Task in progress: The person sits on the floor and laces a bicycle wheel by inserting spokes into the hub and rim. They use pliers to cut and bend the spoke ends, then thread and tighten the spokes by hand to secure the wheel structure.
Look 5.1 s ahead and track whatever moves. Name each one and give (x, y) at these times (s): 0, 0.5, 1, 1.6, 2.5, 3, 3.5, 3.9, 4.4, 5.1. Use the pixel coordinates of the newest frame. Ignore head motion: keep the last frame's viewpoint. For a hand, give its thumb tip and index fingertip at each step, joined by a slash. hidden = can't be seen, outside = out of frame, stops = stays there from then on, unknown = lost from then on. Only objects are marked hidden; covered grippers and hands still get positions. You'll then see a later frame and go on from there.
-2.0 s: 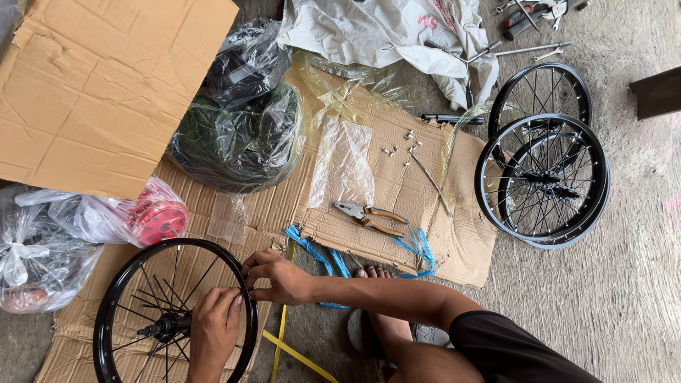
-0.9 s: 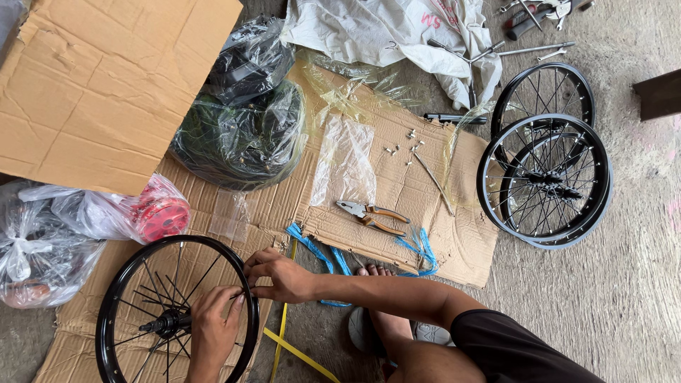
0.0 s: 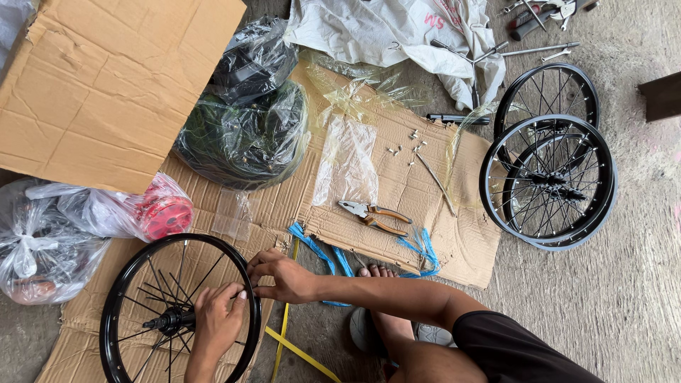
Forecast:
right hand: (254, 297)/(255, 288) (256, 295)/(255, 287) (255, 296)/(257, 286) (255, 298)/(256, 288) (256, 297)/(255, 287) (257, 298)/(256, 288) (255, 297)/(255, 287) (257, 301)/(255, 290) (273, 292)/(267, 282) (263, 297)/(264, 283)

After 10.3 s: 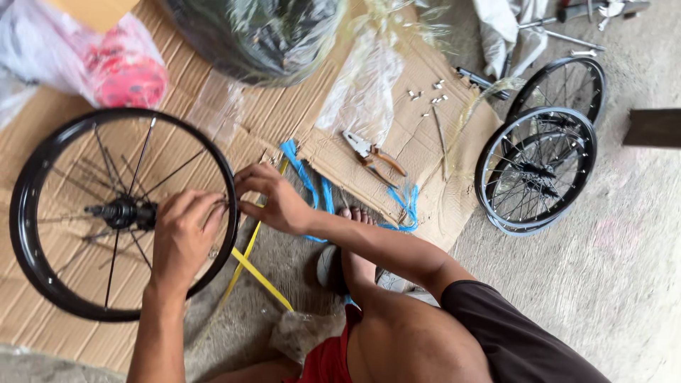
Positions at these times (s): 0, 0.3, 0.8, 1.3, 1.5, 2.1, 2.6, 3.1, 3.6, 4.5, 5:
partly laced black bicycle wheel: (124, 214) (128, 216) (128, 214) (130, 211) (130, 213) (129, 216) (131, 217) (130, 216) (139, 209) (127, 217) (130, 213)
right hand: (239, 210)/(237, 198) (235, 212)/(234, 200) (236, 212)/(235, 202) (236, 209)/(233, 197) (235, 210)/(233, 197) (237, 210)/(234, 197) (236, 211)/(234, 199) (238, 211)/(235, 200) (263, 199)/(262, 186) (283, 208)/(279, 201) (277, 211)/(277, 202)

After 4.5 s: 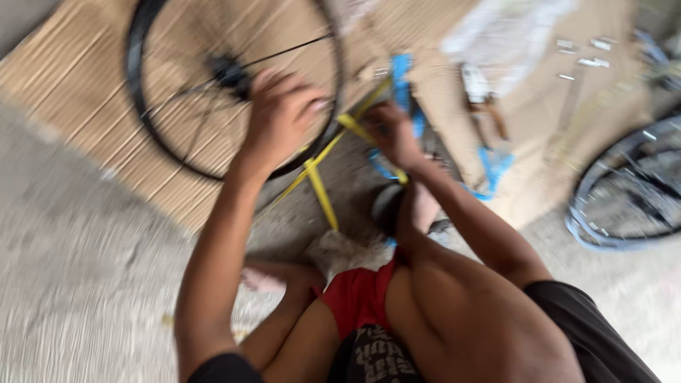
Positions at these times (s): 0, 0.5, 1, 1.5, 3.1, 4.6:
partly laced black bicycle wheel: (234, 74) (239, 71) (246, 76) (244, 77) (252, 73) (248, 72)
right hand: (367, 126)/(366, 117) (362, 127)/(365, 118) (362, 128)/(364, 120) (360, 128)/(363, 119) (333, 123)/(336, 111) (548, 80)/(554, 72)

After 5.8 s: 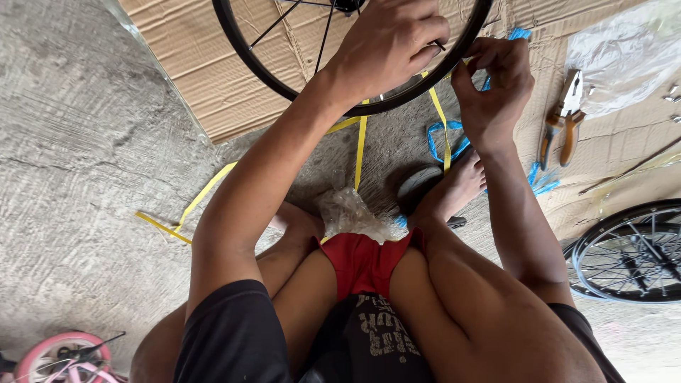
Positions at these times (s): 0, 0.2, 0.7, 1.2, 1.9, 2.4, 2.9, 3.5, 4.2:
partly laced black bicycle wheel: (351, 13) (353, 13) (355, 21) (349, 4) (350, 4) (353, 3) (351, 1) stops
left hand: (435, 48)/(436, 38) (434, 48)/(437, 34) (438, 48)/(441, 32) (436, 60)/(443, 47) (438, 57)/(446, 46) (442, 57)/(451, 45) (437, 60)/(444, 51) (436, 57)/(445, 46) (437, 52)/(447, 44)

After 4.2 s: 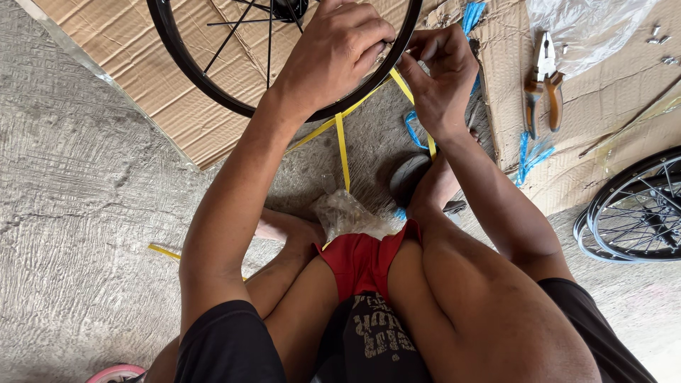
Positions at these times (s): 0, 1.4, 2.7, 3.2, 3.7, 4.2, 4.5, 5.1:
partly laced black bicycle wheel: (283, 14) outside outside outside outside outside outside (289, 1)
left hand: (381, 45)/(389, 37) (367, 56)/(377, 38) (367, 54)/(377, 37) (369, 54)/(378, 36) (371, 50)/(380, 33) (371, 51)/(381, 35) (374, 51)/(386, 35) (378, 56)/(386, 42)
right hand: (400, 57)/(425, 56) (381, 63)/(404, 63) (381, 65)/(394, 49) (383, 63)/(405, 58) (383, 65)/(403, 59) (384, 66)/(404, 62) (384, 72)/(404, 43) (394, 65)/(416, 60)

